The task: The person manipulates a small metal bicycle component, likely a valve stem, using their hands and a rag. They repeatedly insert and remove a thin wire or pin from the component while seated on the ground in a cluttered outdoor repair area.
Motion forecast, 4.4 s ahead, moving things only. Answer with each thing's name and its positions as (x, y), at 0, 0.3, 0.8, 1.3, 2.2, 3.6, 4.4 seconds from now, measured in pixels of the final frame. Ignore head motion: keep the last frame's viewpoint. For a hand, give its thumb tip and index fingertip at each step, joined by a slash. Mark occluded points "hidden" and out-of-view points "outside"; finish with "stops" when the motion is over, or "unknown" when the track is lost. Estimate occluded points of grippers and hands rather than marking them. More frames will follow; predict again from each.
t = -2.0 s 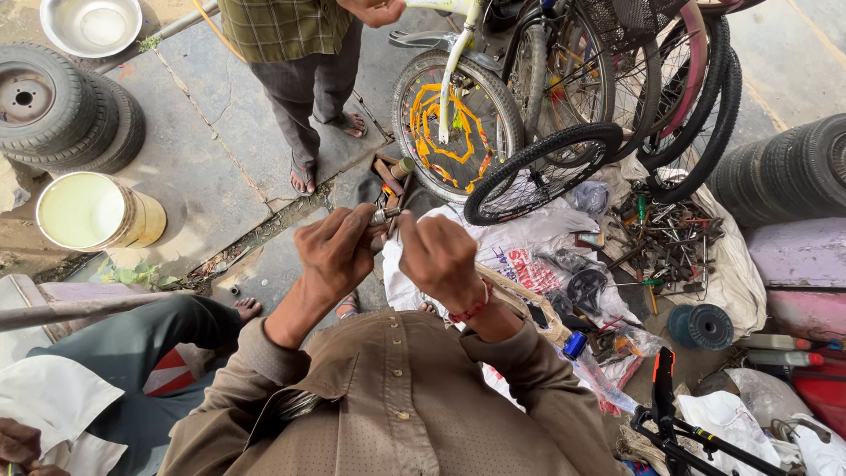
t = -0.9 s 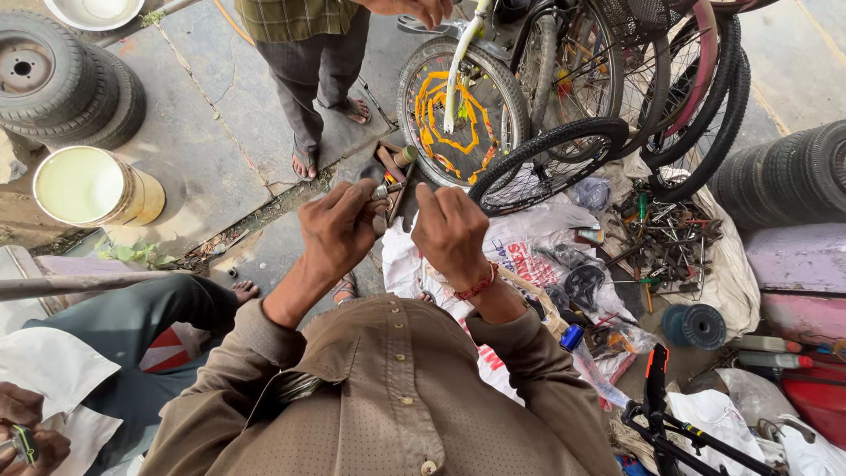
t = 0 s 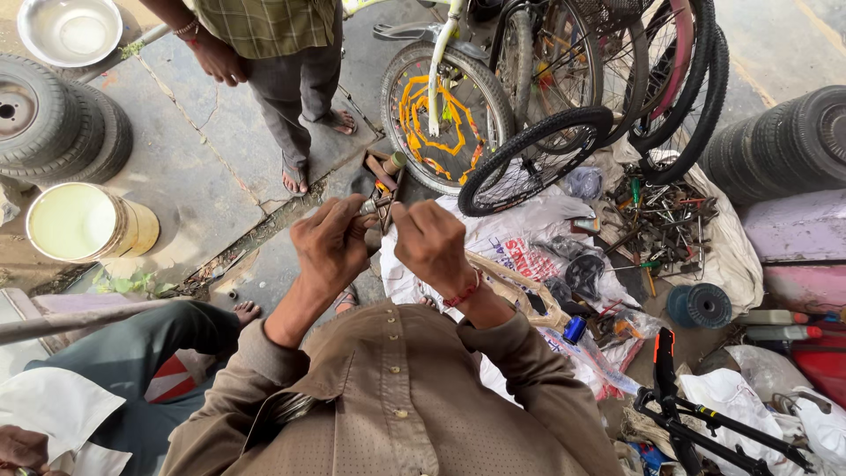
small metal spark plug: (370, 206) (371, 209) (375, 209) (356, 199) (370, 205) (319, 212) (372, 182)
grey-brown rag: (373, 238) (374, 240) (376, 244) (373, 254) (371, 237) (346, 256) (383, 221)
thin bent wire: hidden hidden hidden hidden (412, 245) (461, 228) (520, 240)
left hand: (366, 211)/(362, 199) (372, 213)/(365, 198) (375, 215)/(367, 203) (363, 204)/(366, 206) (375, 210)/(365, 196) (298, 210)/(309, 240) (365, 171)/(382, 201)
right hand: (406, 219)/(396, 203) (408, 226)/(399, 203) (394, 227)/(395, 223) (429, 210)/(425, 194) (429, 222)/(423, 200) (498, 228)/(499, 231) (547, 214)/(551, 213)

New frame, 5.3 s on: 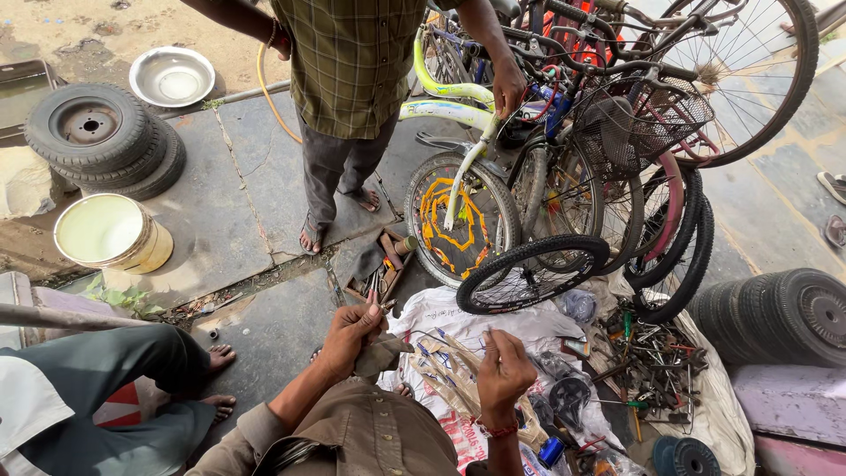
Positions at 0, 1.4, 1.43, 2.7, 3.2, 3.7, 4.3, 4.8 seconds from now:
small metal spark plug: (373, 297) (393, 284) (393, 285) (387, 283) (409, 292) (383, 280) (384, 276) (366, 272)
grey-brown rag: (379, 353) (370, 343) (371, 344) (386, 339) (400, 351) (373, 328) (367, 324) (360, 339)
thin bent wire: (443, 341) (423, 340) (423, 341) (425, 363) (460, 349) (442, 333) (450, 321) (418, 328)
left hand: (379, 302)/(386, 328) (400, 276)/(407, 298) (400, 277)/(407, 299) (401, 280)/(403, 291) (423, 299)/(427, 291) (394, 284)/(402, 273) (389, 281)/(394, 273) (366, 268)/(380, 272)
right hand: (490, 332)/(494, 327) (446, 312)/(443, 314) (446, 313)/(443, 316) (429, 351)/(427, 353) (492, 345)/(488, 341) (521, 335)/(522, 337) (502, 330)/(500, 327) (449, 296)/(447, 296)

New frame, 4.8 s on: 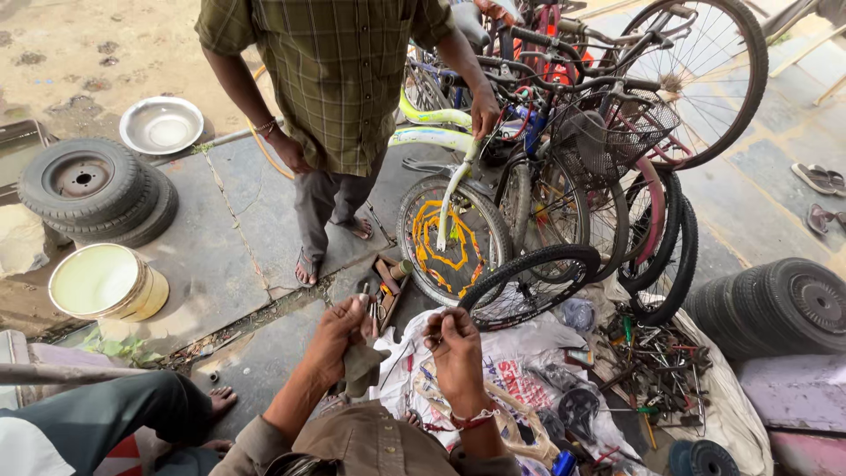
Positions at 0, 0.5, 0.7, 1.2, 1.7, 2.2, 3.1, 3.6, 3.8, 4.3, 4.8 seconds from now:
small metal spark plug: (364, 299) (369, 313) (375, 321) (380, 323) (375, 309) (383, 299) (377, 320) (375, 320) (375, 323) (381, 328) (376, 330)
grey-brown rag: (362, 366) (368, 380) (370, 382) (374, 379) (368, 373) (373, 349) (369, 361) (370, 355) (369, 354) (376, 357) (370, 362)
thin bent wire: (419, 350) (418, 360) (441, 353) (439, 355) (431, 374) (428, 324) (400, 361) (388, 363) (395, 354) (401, 351) (397, 367)
left hand: (362, 295)/(377, 298) (369, 310)/(388, 311) (381, 320)/(389, 314) (385, 319)/(394, 320) (378, 309)/(389, 303) (377, 309)/(387, 303) (388, 331)/(378, 315) (387, 329)/(378, 314) (387, 330)/(379, 316) stops
right hand: (447, 315)/(444, 316) (427, 343)/(426, 342) (464, 340)/(460, 336) (517, 337)/(509, 339) (464, 346)/(462, 347) (449, 327)/(452, 326) (409, 317)/(412, 319) (405, 319)/(408, 325) (413, 325)/(414, 330) (422, 334)/(423, 341) (417, 335)/(417, 341)

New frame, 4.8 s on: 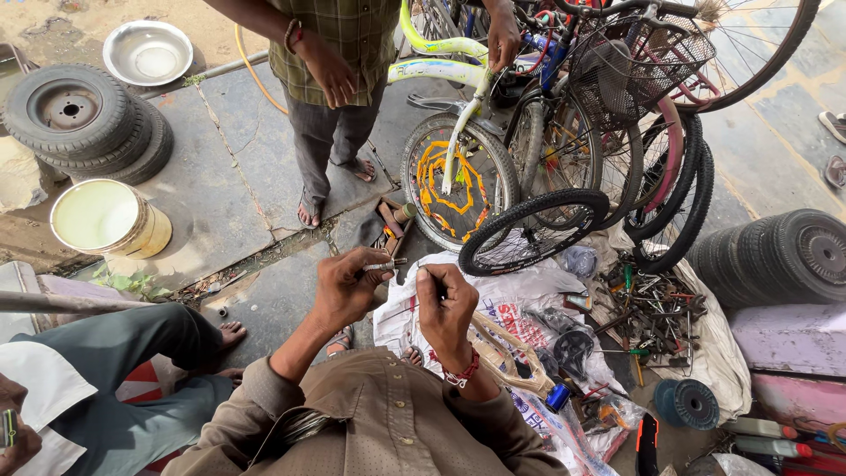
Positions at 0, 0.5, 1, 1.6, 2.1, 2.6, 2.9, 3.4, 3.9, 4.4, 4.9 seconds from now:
small metal spark plug: (381, 266) (376, 265) (366, 257) (369, 248) (364, 247) (364, 236) (363, 237) (371, 258) stops
grey-brown rag: (375, 296) (369, 302) (366, 299) (368, 298) (360, 301) (358, 302) (361, 301) (372, 293) stops
thin bent wire: (402, 301) (402, 288) (500, 293) (435, 298) (398, 335) (410, 317) (416, 271) (415, 306) (406, 302) (403, 280) (398, 266)
left hand: (392, 271)/(385, 258) (389, 273)/(379, 257) (380, 264)/(374, 250) (380, 255)/(375, 243) (373, 254)/(372, 244) (362, 242)/(372, 242) (362, 242)/(368, 237) (384, 266)/(373, 248) (380, 265)/(373, 250) (378, 267)/(374, 253) (374, 263)/(370, 252)
right hand: (422, 272)/(422, 278) (434, 265)/(435, 266) (558, 281)/(557, 276) (494, 277)/(489, 273) (414, 330)/(411, 331) (419, 279)/(422, 272) (444, 261)/(445, 259) (420, 265)/(424, 263) (408, 270)/(403, 273) (409, 268)/(405, 274) (404, 259)/(403, 265)

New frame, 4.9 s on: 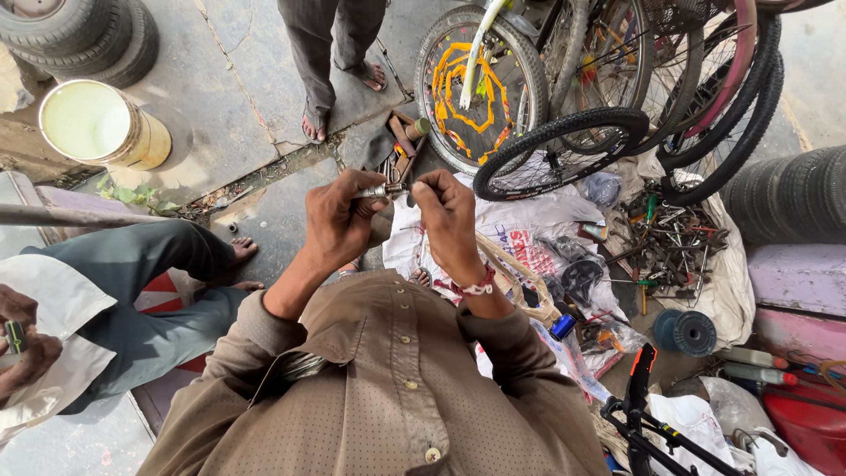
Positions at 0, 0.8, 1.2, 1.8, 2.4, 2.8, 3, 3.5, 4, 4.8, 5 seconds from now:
small metal spark plug: (381, 192) (375, 195) (375, 189) (382, 197) (379, 195) (380, 198) (372, 191) (375, 188) (368, 185) stops
thin bent wire: (410, 197) (403, 221) (411, 209) hidden hidden hidden hidden hidden (404, 202) (403, 213) (398, 229)
right hand: (417, 189)/(414, 195) (412, 177)/(410, 182) (419, 204)/(421, 208) (402, 192)/(407, 187) (418, 206)/(422, 201) (404, 199)/(406, 198) (415, 204)/(415, 197) (410, 200)/(412, 189) (413, 197)/(418, 190) (438, 187)/(439, 183) (420, 183)/(421, 178)

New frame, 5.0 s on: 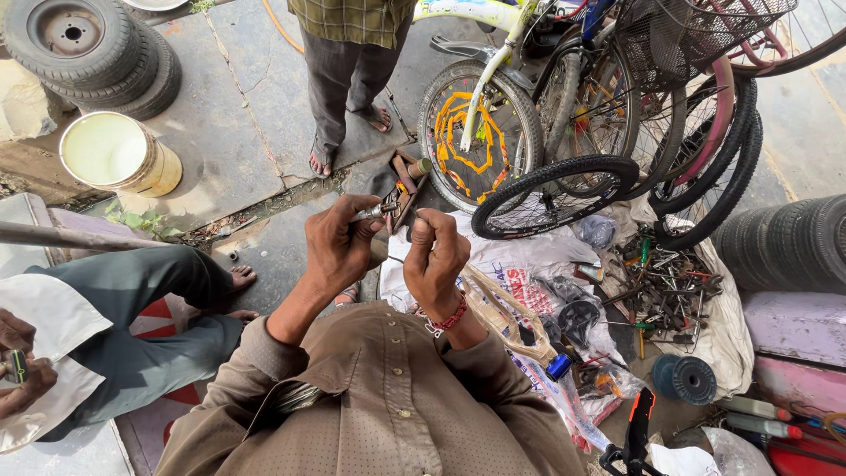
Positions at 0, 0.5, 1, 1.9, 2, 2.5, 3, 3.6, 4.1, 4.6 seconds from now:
thin bent wire: (397, 259) (397, 265) (391, 237) (389, 258) (387, 270) (393, 227) (397, 260) (400, 209) (396, 240) (396, 245)
left hand: (381, 213)/(376, 202) (381, 214)/(374, 202) (377, 214)/(373, 204) (375, 214)/(366, 202) (376, 215)/(368, 203) (375, 216)/(367, 205) (368, 213)/(368, 201) (366, 204)/(371, 198) (362, 201)/(373, 199) (371, 210)/(369, 202)
right hand: (420, 216)/(421, 212) (409, 206)/(412, 205) (397, 211)/(399, 206) (405, 213)/(403, 209) (406, 213)/(405, 211) (401, 206)/(399, 205) (411, 213)/(410, 214) (409, 205)/(409, 199) (407, 211)/(406, 204) (405, 205)/(405, 206)

